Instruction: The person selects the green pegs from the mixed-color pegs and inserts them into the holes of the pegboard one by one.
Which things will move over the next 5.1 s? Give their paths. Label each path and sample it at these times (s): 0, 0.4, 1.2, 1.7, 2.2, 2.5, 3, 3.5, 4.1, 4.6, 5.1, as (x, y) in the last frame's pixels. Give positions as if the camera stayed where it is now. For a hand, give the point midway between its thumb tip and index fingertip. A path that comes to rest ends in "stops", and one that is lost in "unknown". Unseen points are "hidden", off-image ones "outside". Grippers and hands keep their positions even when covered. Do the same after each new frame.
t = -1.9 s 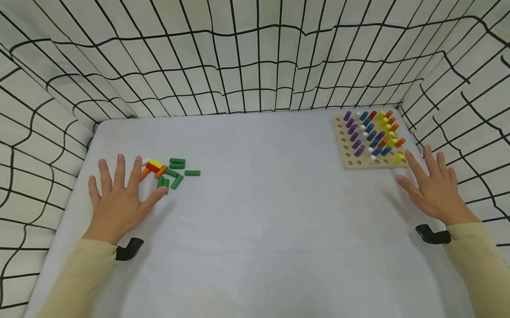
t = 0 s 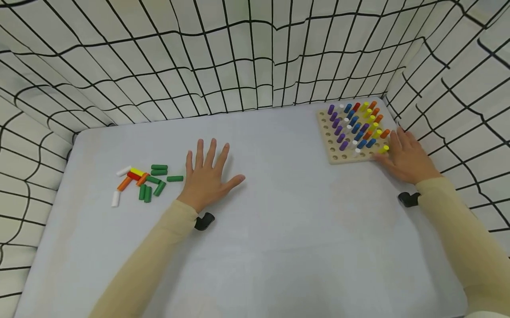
wooden pegboard with colored pegs: (354, 133) (353, 134) (341, 137) (334, 138) (334, 138) (333, 138) (330, 140) (316, 148) (299, 158) (285, 168) (270, 179)
left hand: (226, 161) (246, 157) (290, 148) (300, 147) (309, 148) (309, 150) (305, 151) unknown
right hand: (372, 143) (366, 143) (351, 151) (345, 153) (348, 148) (345, 146) (342, 148) unknown

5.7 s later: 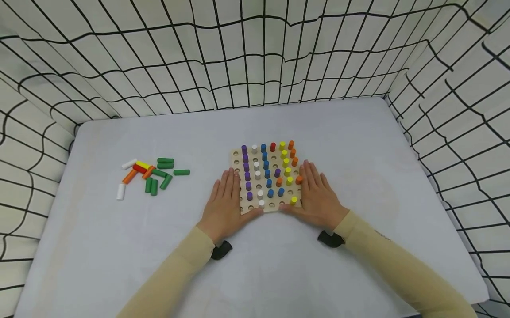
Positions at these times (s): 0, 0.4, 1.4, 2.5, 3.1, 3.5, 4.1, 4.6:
left hand: (240, 191) (238, 191) (234, 193) (171, 160) (167, 157) (172, 165) (177, 171) (186, 173)

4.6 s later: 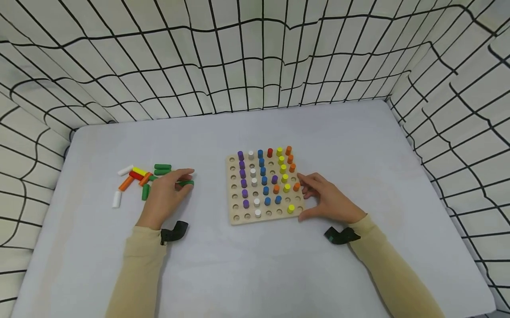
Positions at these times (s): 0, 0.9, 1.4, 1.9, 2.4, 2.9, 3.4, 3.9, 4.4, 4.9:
green peg: (186, 183) (186, 183) (191, 183) (193, 181) (200, 176) (209, 170) (216, 162) (220, 154) (226, 152) (229, 153)
left hand: (184, 179) (183, 181) (184, 182) (187, 181) (194, 176) (201, 167) (208, 159) (211, 151) (217, 150) (220, 151)

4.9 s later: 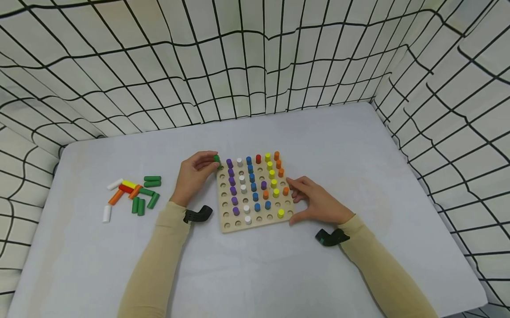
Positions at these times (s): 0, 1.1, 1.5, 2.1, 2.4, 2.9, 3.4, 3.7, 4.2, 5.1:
left hand: (209, 159) (212, 164) (210, 166) (188, 171) (174, 174) (152, 176) (148, 177) (150, 178) stops

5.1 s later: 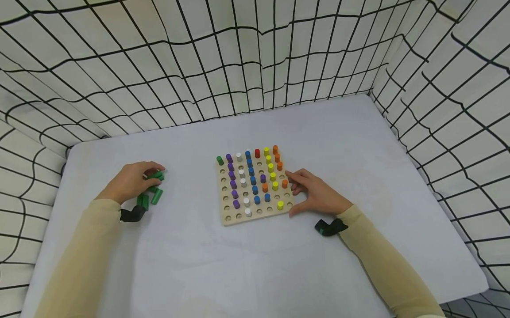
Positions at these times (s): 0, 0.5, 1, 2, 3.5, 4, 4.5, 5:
green peg: (155, 175) (155, 174) (159, 174) (182, 174) (208, 168) (215, 166) (222, 167) (221, 166)
left hand: (155, 177) (154, 175) (158, 175) (179, 175) (202, 169) (208, 167) (214, 168) (215, 167)

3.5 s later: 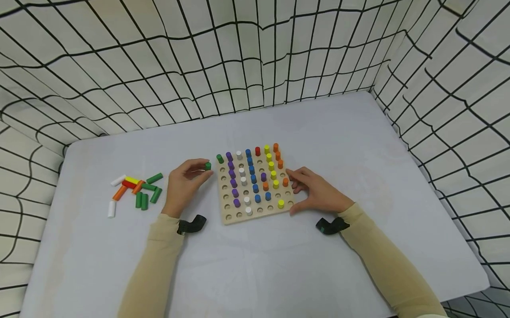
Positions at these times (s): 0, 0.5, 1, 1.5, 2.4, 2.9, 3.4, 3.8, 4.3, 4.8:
green peg: (208, 166) (215, 164) (221, 166) stops
left hand: (201, 167) (207, 165) (214, 166) (215, 165) (215, 166) (209, 167) (193, 169) (171, 169) (151, 171) (147, 174)

